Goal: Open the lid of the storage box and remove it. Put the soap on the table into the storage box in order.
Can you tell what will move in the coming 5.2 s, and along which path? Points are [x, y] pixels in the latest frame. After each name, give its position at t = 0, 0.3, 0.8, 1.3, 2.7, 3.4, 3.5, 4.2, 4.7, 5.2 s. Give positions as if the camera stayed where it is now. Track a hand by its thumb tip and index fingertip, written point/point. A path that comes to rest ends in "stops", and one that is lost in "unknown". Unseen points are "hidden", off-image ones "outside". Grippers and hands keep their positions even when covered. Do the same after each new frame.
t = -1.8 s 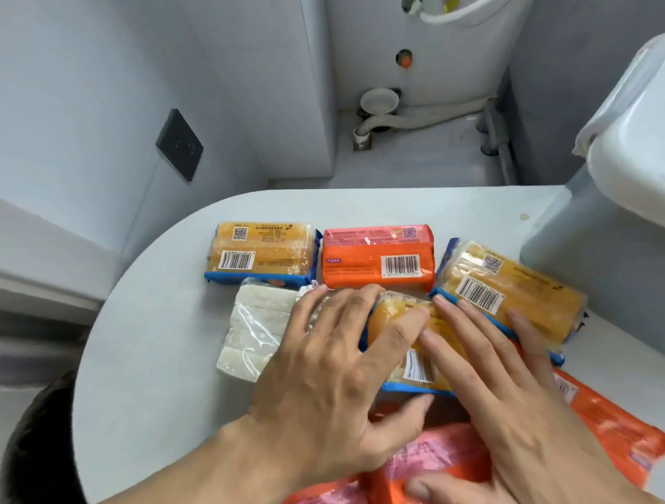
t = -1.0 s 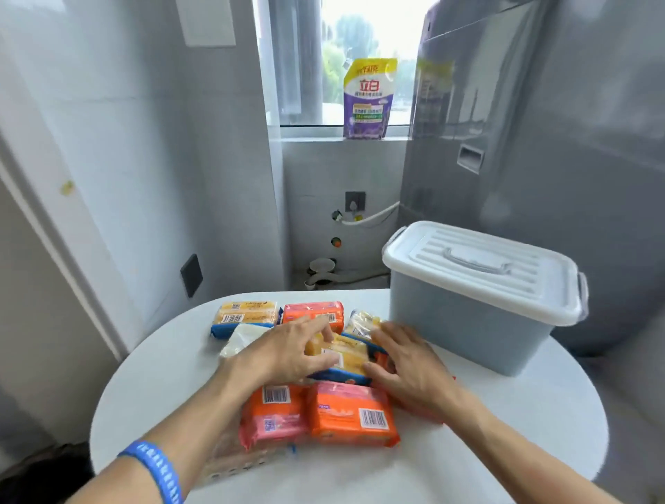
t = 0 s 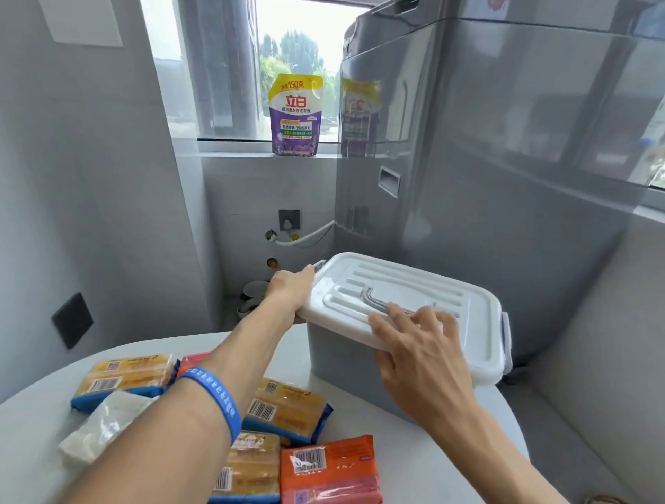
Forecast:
white box lid with handle: [400, 303] [411, 306] [397, 308] [398, 304] [460, 342] [491, 493] stops
light blue storage box: [364, 364] [364, 364] [364, 364] [364, 364] [245, 234] [384, 302] [400, 317] [407, 342] [401, 341] [396, 328]
left hand: [307, 272]/[307, 287] [368, 276]/[366, 258] [412, 331]/[410, 304] [345, 300]/[321, 284] [252, 275]/[251, 259] [376, 328]/[381, 311] [395, 340]/[400, 324] [329, 298]/[317, 284] [325, 300]/[320, 326] [326, 284]/[327, 322]
right hand: [386, 352]/[381, 325] [370, 340]/[377, 330] [513, 325]/[516, 358] [470, 325]/[484, 343] [516, 363]/[524, 353] [592, 306]/[556, 299] [623, 305]/[577, 292] [513, 323]/[510, 311] [499, 330]/[494, 329] [496, 314]/[482, 330]

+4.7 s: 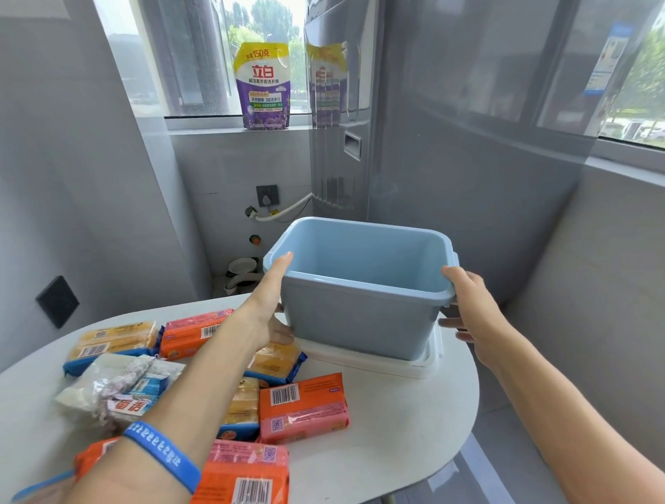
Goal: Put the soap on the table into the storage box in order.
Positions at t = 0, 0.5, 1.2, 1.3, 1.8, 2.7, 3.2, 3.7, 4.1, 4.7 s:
light blue storage box: [364, 291] [358, 279] stops
yellow soap in blue-edged wrapper: [274, 362] [274, 362] [248, 363] [242, 349] [191, 302] [330, 226] [334, 248] [329, 248] hidden hidden
orange wrapped soap bar: [303, 407] [303, 407] [295, 407] [310, 387] [340, 315] [387, 269] [394, 285] [388, 286] hidden hidden
orange wrapped soap bar: [195, 334] [195, 334] [195, 334] [195, 334] [195, 334] [195, 334] [195, 334] [195, 334] [195, 334] [208, 327]
left hand: [289, 257]/[290, 284] [289, 242]/[297, 280] [270, 389]/[285, 340] [280, 371]/[281, 337] [254, 283]/[266, 289] [334, 262]/[318, 254] [315, 277]/[314, 269] [307, 276]/[308, 272] [249, 241]/[258, 239] [216, 343]/[208, 308]
right hand: [444, 271]/[445, 273] [443, 257]/[435, 275] [300, 435]/[297, 387] [311, 405]/[325, 383] [340, 303]/[311, 317] [387, 268]/[384, 264] [396, 273]/[389, 271] [396, 293]/[380, 299] [334, 245]/[319, 243] [193, 420]/[198, 366]

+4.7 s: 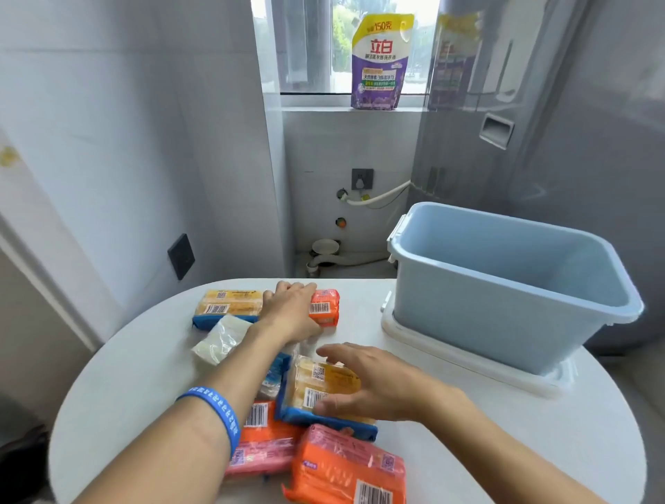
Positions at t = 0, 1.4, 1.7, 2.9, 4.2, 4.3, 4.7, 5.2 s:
orange wrapped soap bar: [315, 308] [452, 224] [445, 262] hidden hidden hidden hidden hidden
yellow soap in blue-edged wrapper: [327, 397] [495, 259] [466, 288] hidden hidden hidden hidden hidden
orange wrapped soap bar: [348, 471] [348, 471] [348, 471] [348, 471] [554, 216] [552, 231] [529, 283] [490, 270]
orange wrapped soap bar: [260, 439] [260, 439] [260, 439] [260, 439] [457, 215] [487, 223] [479, 270] [479, 273]
left hand: [321, 326]/[315, 288] [477, 220]/[445, 216] [457, 260]/[432, 253] [278, 367]/[270, 360] [479, 192]/[459, 191] [506, 206]/[482, 197] [481, 274]/[466, 262] [430, 229]/[437, 220]
right hand: [315, 406]/[314, 349] [509, 242]/[525, 246] [487, 287]/[499, 288] [311, 477]/[323, 410] [548, 190]/[548, 196] [547, 205]/[564, 199] [526, 276]/[528, 269] [466, 238]/[456, 228]

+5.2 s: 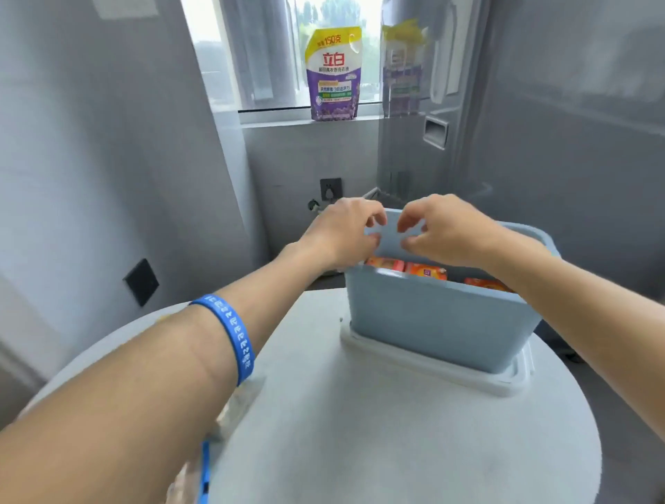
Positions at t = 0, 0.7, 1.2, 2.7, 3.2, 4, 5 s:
yellow soap in blue-edged wrapper: [180, 331] [185, 333] [178, 346] [390, 259] [388, 264] [376, 258] [376, 258]
pale soap in clear and blue wrapper: [192, 476] [176, 478] [191, 463] [471, 280] [490, 280] [461, 273] [461, 273]
white soap in clear wrapper: [180, 373] [180, 373] [180, 373] hidden hidden [175, 405] [272, 378]
left hand: [366, 235]/[374, 225] [169, 334]/[186, 317] [157, 366]/[180, 327] [370, 244]/[382, 240] [378, 255]/[375, 270] [154, 299]/[181, 272] [257, 363]/[254, 349]
right hand: [400, 240]/[391, 231] outside/[151, 455] outside/[169, 469] [473, 281]/[443, 267] [472, 270]/[446, 269] [162, 442]/[162, 361] [250, 419]/[275, 334]

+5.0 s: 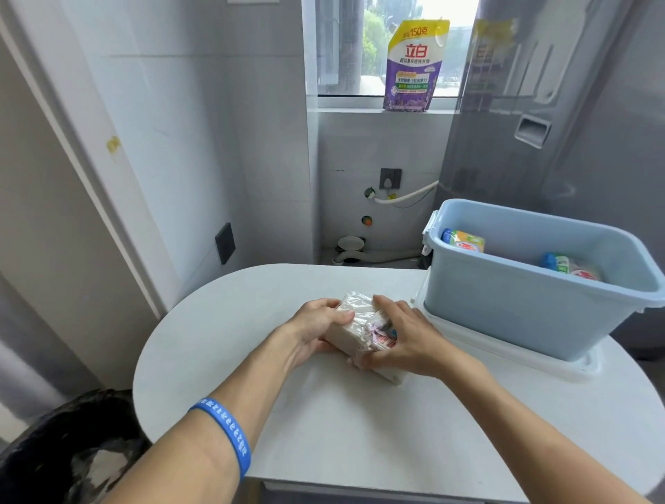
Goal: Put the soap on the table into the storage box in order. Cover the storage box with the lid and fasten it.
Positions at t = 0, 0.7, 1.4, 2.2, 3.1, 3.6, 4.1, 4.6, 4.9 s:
white box lid with handle: [507, 348] [507, 348] [507, 348] [507, 348] [507, 348] [529, 330] [569, 301] [454, 247] [404, 251]
light blue storage box: [532, 279] [532, 279] [514, 277] [489, 246] [390, 282] [389, 278] [399, 285] [398, 310] [398, 310]
white soap in clear wrapper: [369, 333] [565, 201] [413, 254] [413, 254] [413, 254] [413, 254] [413, 254] hidden hidden
left hand: [356, 318]/[347, 308] [478, 247]/[478, 243] [470, 240]/[438, 218] [419, 232]/[410, 227] [472, 294]/[453, 282] [463, 280]/[448, 283] [471, 298]/[469, 290] [321, 221]/[328, 214] [303, 242]/[309, 239]
right hand: [357, 360]/[370, 297] [519, 197]/[564, 205] [612, 264]/[636, 252] [589, 260]/[587, 238] [486, 327]/[497, 301] [489, 352]/[503, 319] [548, 305]/[559, 281] [437, 299]/[423, 250] [391, 294]/[372, 251]

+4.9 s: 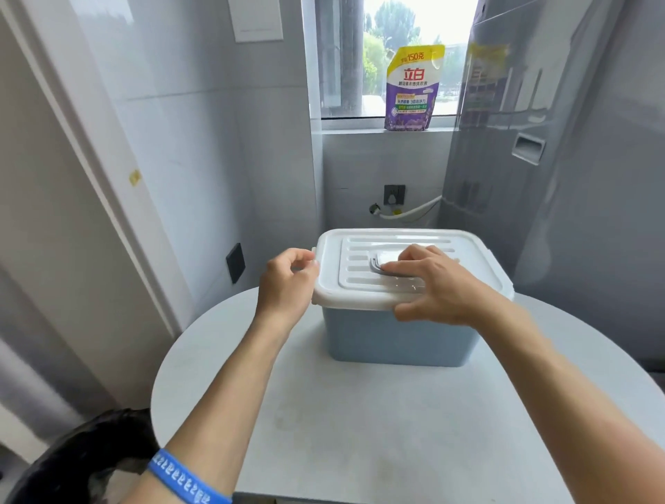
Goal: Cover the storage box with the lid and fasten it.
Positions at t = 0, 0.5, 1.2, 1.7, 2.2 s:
white box lid with handle: [407, 268] [422, 266] [430, 267] [430, 267] [420, 250]
left hand: [311, 262]/[317, 259] [320, 271]/[311, 267] [324, 276]/[323, 284] [318, 275]/[321, 293] [332, 267]/[314, 253]
right hand: [396, 311]/[377, 269] [469, 271]/[479, 284] [485, 268]/[482, 278] [491, 270]/[484, 279] [475, 274]/[489, 256]

